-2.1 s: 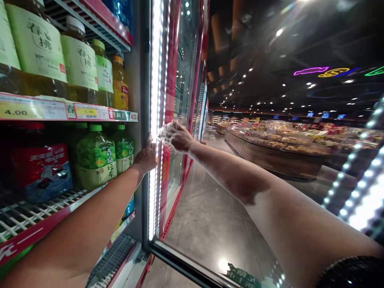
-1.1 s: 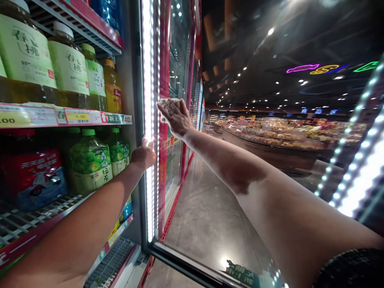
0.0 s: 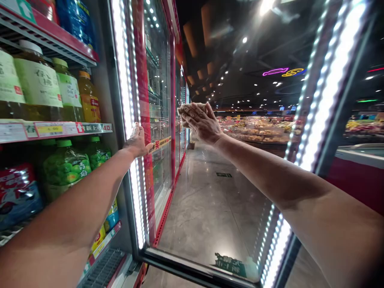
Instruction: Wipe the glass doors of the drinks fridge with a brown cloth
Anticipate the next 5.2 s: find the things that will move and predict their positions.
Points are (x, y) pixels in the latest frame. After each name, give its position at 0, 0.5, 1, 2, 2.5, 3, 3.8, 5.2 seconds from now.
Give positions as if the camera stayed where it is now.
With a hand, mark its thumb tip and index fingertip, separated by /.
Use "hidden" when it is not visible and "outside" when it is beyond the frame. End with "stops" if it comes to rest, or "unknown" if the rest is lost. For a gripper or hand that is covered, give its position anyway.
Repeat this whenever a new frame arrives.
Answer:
brown cloth: (190, 114) (212, 122) (226, 141) (288, 120) (282, 97) (230, 104) (188, 103) (138, 114)
glass fridge door with LED strips: (213, 130) (211, 131) (209, 131) (205, 131) (202, 134) (204, 135) (208, 132) (215, 128)
left hand: (153, 143)/(142, 126) (163, 145)/(148, 125) unknown
right hand: (190, 129)/(176, 120) (211, 134)/(198, 123) (233, 146)/(218, 137) (279, 135)/(283, 115) (261, 115)/(253, 99) (219, 121)/(206, 108) (182, 114)/(172, 98) (137, 118)/(129, 115)

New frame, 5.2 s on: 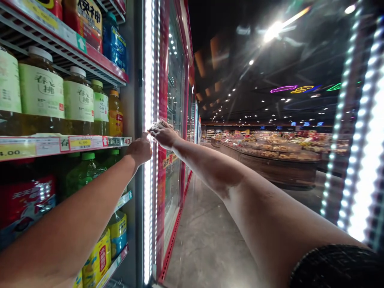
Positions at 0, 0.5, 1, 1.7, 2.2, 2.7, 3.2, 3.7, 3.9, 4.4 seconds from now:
brown cloth: (158, 128) (168, 113) (197, 101) (220, 126) (275, 102) (325, 102) (337, 113) (323, 123) (295, 142) (301, 128)
glass fridge door with LED strips: (237, 144) (239, 141) (238, 141) (233, 139) (229, 138) (233, 136) (232, 138) stops
left hand: (150, 148)/(150, 140) (155, 148)/(153, 134) (177, 137)/(171, 121) (190, 140)/(182, 122) (193, 139)/(182, 123) (222, 136)/(216, 118) (224, 137)/(217, 119) (224, 142)/(218, 119) (223, 145)/(218, 119) (223, 148)/(218, 119)
right hand: (157, 132)/(149, 129) (169, 120)/(159, 115) (194, 115)/(183, 104) (225, 128)/(209, 121) (270, 118)/(258, 103) (320, 120)/(306, 100) (338, 130)/(326, 109) (316, 141)/(308, 119) (303, 150)/(285, 136) (302, 144)/(288, 127)

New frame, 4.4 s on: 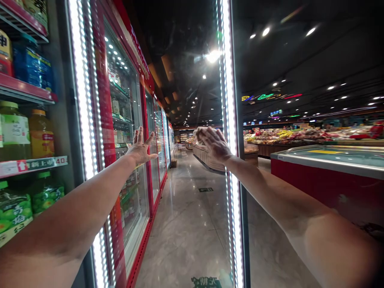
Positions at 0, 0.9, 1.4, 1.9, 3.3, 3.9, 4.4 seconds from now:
brown cloth: (203, 135) (203, 127) (194, 112) (203, 116) (199, 119) (175, 141) (164, 132)
glass fridge door with LED strips: (164, 147) (165, 147) (167, 145) (172, 131) (163, 116) (153, 114) (151, 110)
left hand: (158, 155)/(152, 132) (163, 149)/(155, 133) (164, 149)/(157, 134) (162, 152)/(159, 136) (155, 153)/(153, 139) (137, 150)/(137, 137) (135, 154)/(133, 133)
right hand: (206, 145)/(196, 135) (204, 134)/(198, 124) (192, 119)/(190, 108) (205, 121)/(201, 112) (199, 127)/(194, 119) (177, 143)/(168, 141) (166, 137)/(157, 133)

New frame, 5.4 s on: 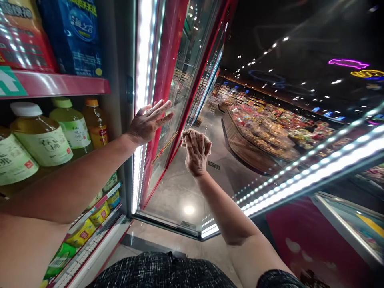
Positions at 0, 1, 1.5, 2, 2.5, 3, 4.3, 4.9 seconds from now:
brown cloth: (195, 140) (159, 149) (198, 145) (246, 152) (289, 168) (313, 179) (302, 164) (249, 166)
glass fridge door with LED strips: (216, 118) (235, 119) (234, 119) (241, 126) (244, 127) (239, 128) (232, 117) (229, 115)
left hand: (157, 119)/(171, 114) (156, 123)/(176, 113) (163, 128)/(178, 111) (181, 140)/(179, 111) (191, 146)/(176, 117) (190, 147)/(168, 129) (186, 159)/(170, 140) (184, 159)/(172, 141)
right hand: (189, 152)/(184, 140) (158, 155)/(147, 150) (197, 155)/(186, 147) (242, 164)/(234, 154) (278, 176)/(282, 164) (304, 188)/(303, 176) (283, 169)/(286, 156) (242, 171)/(235, 160)

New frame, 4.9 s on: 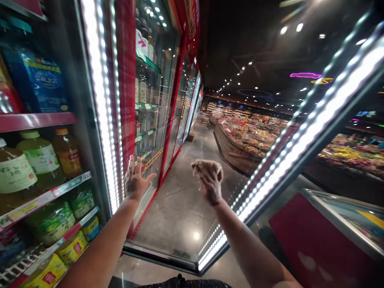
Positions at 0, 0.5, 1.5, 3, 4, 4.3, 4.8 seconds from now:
brown cloth: (207, 170) (194, 160) (156, 153) (123, 156) (187, 143) (198, 161) (252, 157)
glass fridge door with LED strips: (189, 128) (189, 128) (184, 122) (184, 125) (204, 127) (204, 129) (205, 125)
left hand: (153, 172)/(140, 157) (149, 174)/(141, 159) (146, 173)/(128, 159) (123, 117)/(124, 95) (146, 125)/(128, 93) (146, 124)/(130, 99) (158, 133)/(135, 111)
right hand: (203, 176)/(194, 167) (188, 169)/(182, 156) (153, 163)/(143, 151) (121, 162)/(110, 155) (182, 156)/(173, 141) (197, 172)/(188, 161) (240, 168)/(237, 153)

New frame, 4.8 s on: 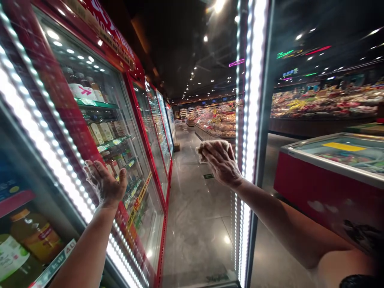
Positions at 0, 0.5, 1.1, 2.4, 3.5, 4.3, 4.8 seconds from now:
brown cloth: (213, 150) (230, 124) (224, 121) (177, 147) (120, 160) (95, 180) (73, 142)
glass fridge door with LED strips: (168, 140) (164, 134) (162, 134) (167, 138) (168, 140) (170, 137) (173, 134)
left hand: (126, 168)/(97, 158) (130, 172)/(96, 161) (129, 172)/(98, 162) (138, 189)/(103, 168) (129, 187)/(97, 180) (122, 198)/(76, 196) (123, 198)/(82, 182)
right hand: (210, 163)/(200, 153) (226, 141)/(222, 124) (217, 131)/(215, 113) (175, 159)/(161, 150) (123, 173)/(102, 172) (92, 190)/(86, 193) (72, 157)/(52, 156)

